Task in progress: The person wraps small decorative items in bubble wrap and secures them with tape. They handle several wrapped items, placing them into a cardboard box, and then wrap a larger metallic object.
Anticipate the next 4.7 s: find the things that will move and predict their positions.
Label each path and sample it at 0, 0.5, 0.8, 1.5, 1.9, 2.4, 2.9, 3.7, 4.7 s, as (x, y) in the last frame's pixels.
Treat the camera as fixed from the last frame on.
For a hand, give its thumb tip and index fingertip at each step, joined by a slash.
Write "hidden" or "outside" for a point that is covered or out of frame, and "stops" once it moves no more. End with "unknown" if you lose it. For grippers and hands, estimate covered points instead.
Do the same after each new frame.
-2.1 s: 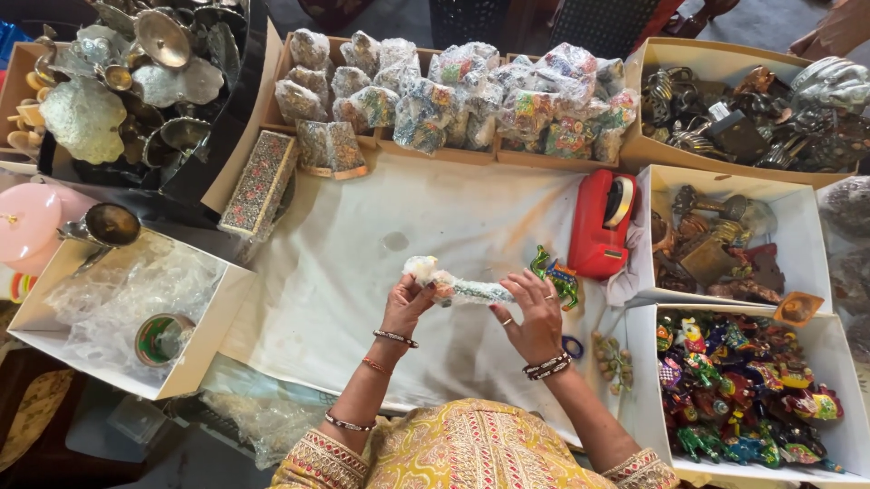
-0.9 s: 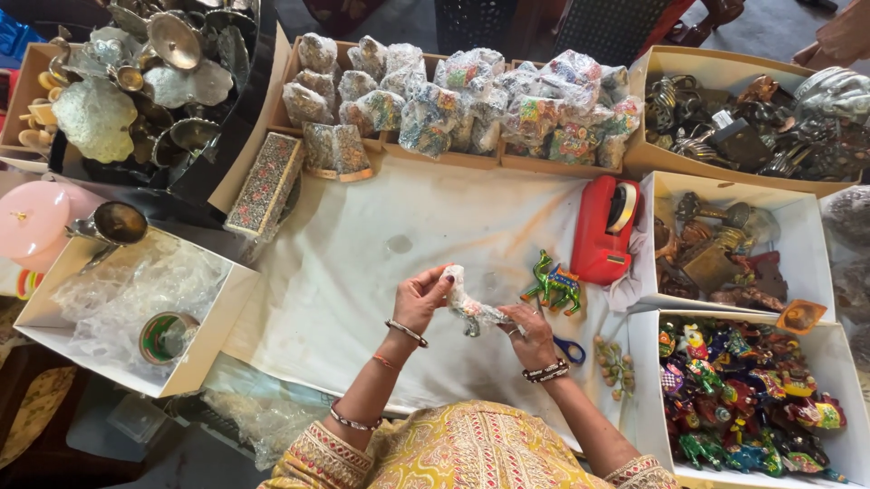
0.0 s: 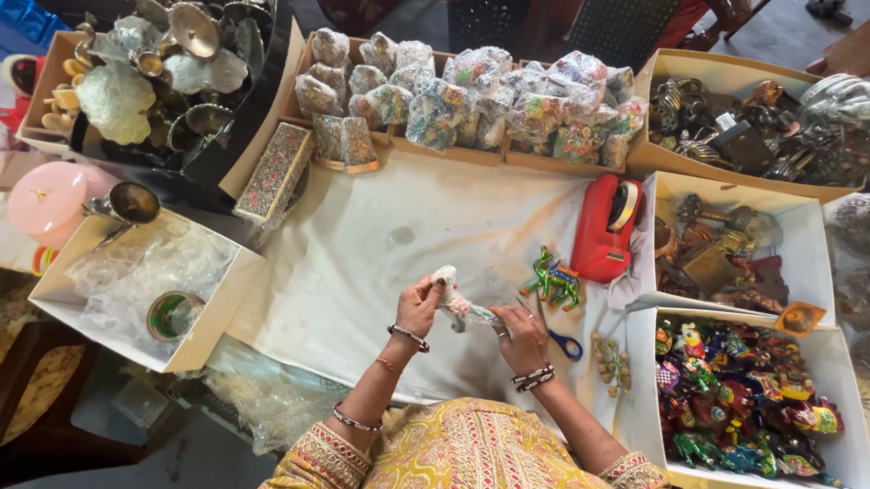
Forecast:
long bubble-wrapped peacock figurine: (464, 306) (457, 299) (460, 286) (444, 285) (438, 292) (443, 293) (439, 299) (419, 281) (415, 272)
left hand: (441, 280)/(451, 276) (451, 279)/(453, 267) (452, 280)/(459, 257) (435, 274)/(447, 260) (407, 270)/(418, 260) (411, 267)/(421, 264) (397, 281)/(399, 269) (395, 256)/(392, 230) (408, 272)/(385, 234)
right hand: (498, 323)/(492, 307) (477, 275)/(477, 263) (465, 276)/(463, 267) (452, 278)/(451, 269) (473, 317)/(481, 295) (476, 323)/(479, 305) (476, 331)/(480, 311) (439, 324)/(449, 307) (423, 320)/(432, 313)

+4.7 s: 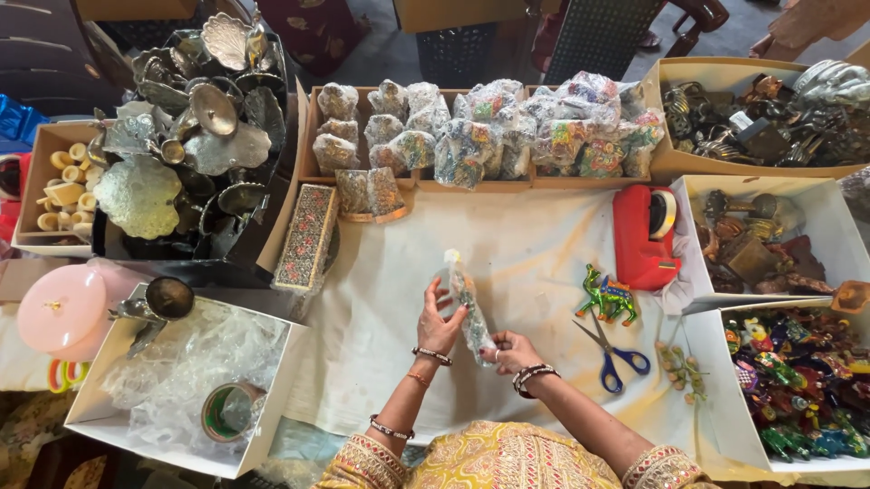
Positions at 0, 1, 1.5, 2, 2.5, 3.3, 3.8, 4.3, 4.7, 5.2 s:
long bubble-wrapped peacock figurine: (468, 307) (418, 244) (343, 146) (345, 144) (425, 296) (437, 283) (388, 134) (366, 102) (366, 105) (364, 110)
left hand: (467, 309)/(435, 274) (405, 290)/(409, 279) (327, 177)/(336, 173) (322, 181)/(327, 175) (376, 273)/(386, 278) (396, 285)/(382, 267) (405, 305)/(388, 283) stops
right hand: (482, 353)/(486, 345) (494, 320)/(487, 324) (486, 321)/(482, 325) (482, 328)/(479, 331) (494, 345)/(496, 290) (471, 340)/(465, 319) (391, 174)/(397, 151) (358, 137)/(358, 116) (368, 145)/(357, 127) (369, 156)/(367, 125)

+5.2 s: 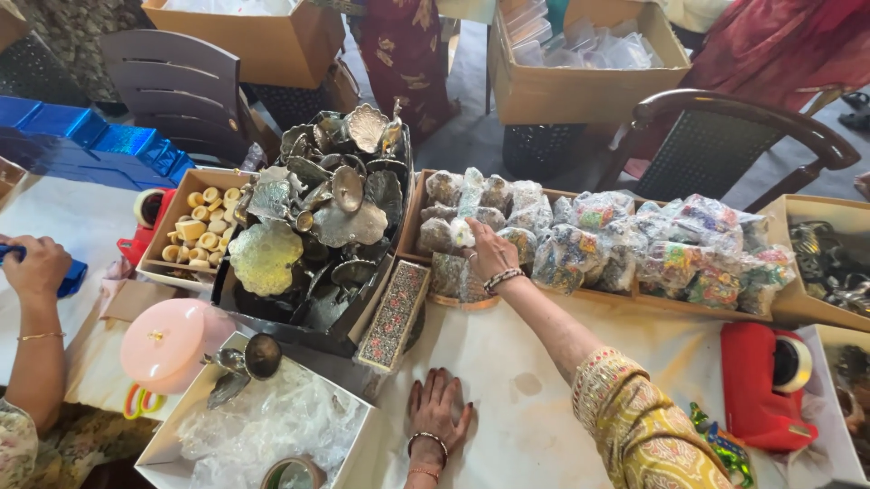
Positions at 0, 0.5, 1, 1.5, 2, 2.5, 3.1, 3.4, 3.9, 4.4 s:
long bubble-wrapped peacock figurine: (468, 206) (470, 205) (470, 205) (470, 205) (467, 200) (507, 357) (555, 443) (559, 448) stops
left hand: (467, 409)/(455, 380) (466, 396)/(456, 371) (460, 393)/(453, 373) (448, 251)/(447, 229) (448, 221)/(462, 207) (501, 340)/(496, 306) (557, 430)/(558, 412) (563, 434)/(560, 405) (574, 434)/(563, 416) (568, 419)/(560, 409)
right hand: (464, 250)/(468, 221) (534, 407)/(534, 384) (595, 469)/(593, 446) (590, 458)/(589, 436) (584, 459)/(583, 439) (586, 453)/(590, 429) (569, 411)/(564, 406) (566, 412)/(565, 404) (572, 422)/(571, 417) (593, 422)/(585, 402)

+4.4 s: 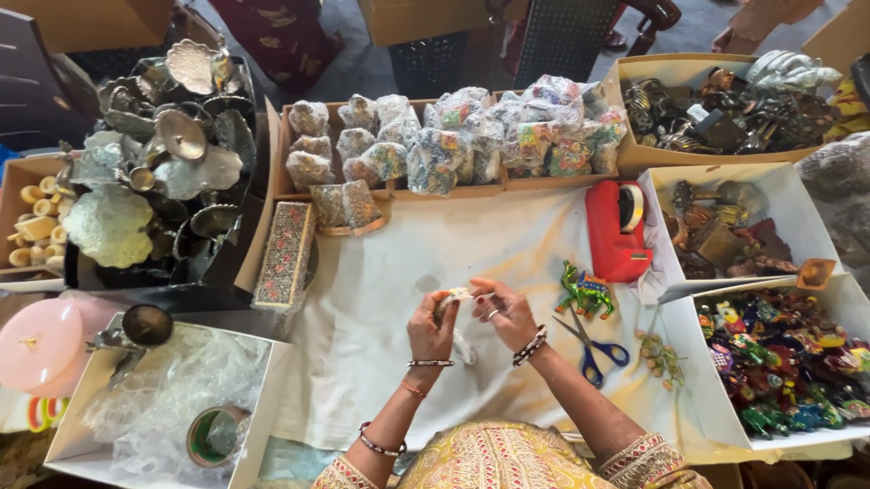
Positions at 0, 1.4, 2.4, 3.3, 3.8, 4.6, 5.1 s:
right hand: (481, 299)/(472, 285) (636, 254)/(635, 257) (649, 283)/(653, 285) (454, 298)/(456, 292) (457, 301)/(467, 295) (457, 306)/(467, 297) (451, 308)/(452, 298)

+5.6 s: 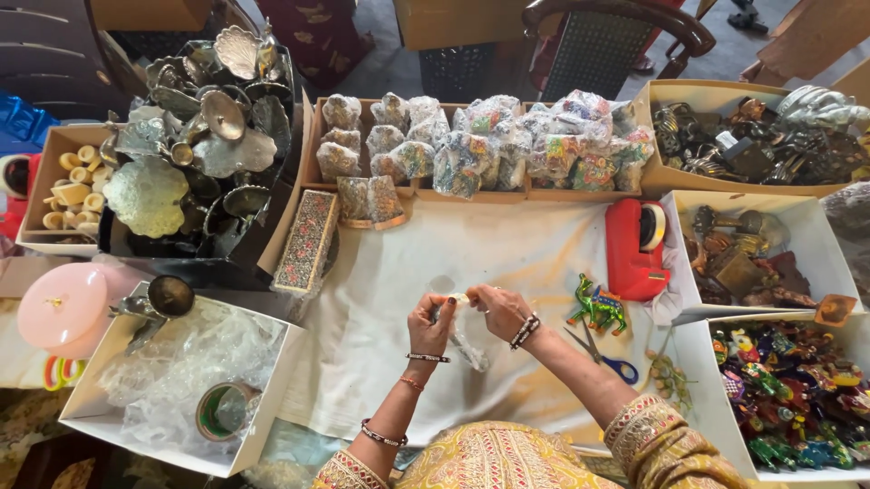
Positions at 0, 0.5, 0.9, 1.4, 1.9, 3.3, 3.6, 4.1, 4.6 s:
long bubble-wrapped peacock figurine: (464, 337) (457, 324) (473, 346) (481, 361) (481, 362) (455, 330) (467, 286) (463, 297) (452, 299)
left hand: (452, 300)/(452, 306) (445, 301)/(443, 304) (437, 291)/(447, 298) (447, 297)/(459, 301) (448, 299)/(462, 303) (471, 351)/(457, 327) (456, 338)/(452, 331) (458, 349)/(436, 338) (432, 328)/(423, 323)
right hand: (486, 301)/(472, 295) (481, 318)/(473, 311) (490, 305)/(484, 299) (475, 301)/(472, 303) (472, 310)/(471, 310) (490, 324)/(481, 318) (467, 326)/(470, 307) (469, 329)/(458, 328) (505, 303)/(508, 303)

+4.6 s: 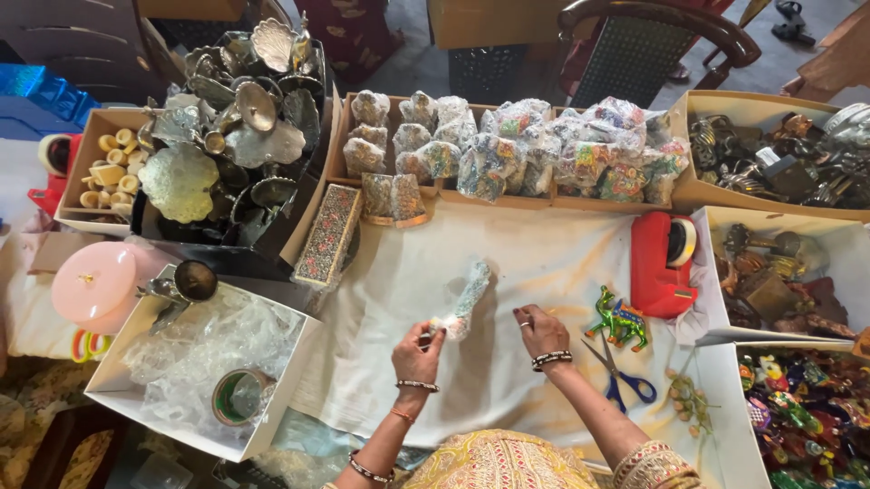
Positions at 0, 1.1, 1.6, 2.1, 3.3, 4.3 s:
long bubble-wrapped peacock figurine: (465, 303) (380, 131) stops
left hand: (443, 331)/(435, 326) (369, 146)/(359, 142) (375, 151)/(364, 149) (421, 261)/(388, 227) (419, 339)/(401, 310) (457, 380)/(436, 356)
right hand: (518, 310)/(521, 310) (514, 310)/(519, 305) (514, 311)/(518, 306) (514, 310)/(519, 304) (518, 378)/(514, 359) (718, 369)/(712, 364)

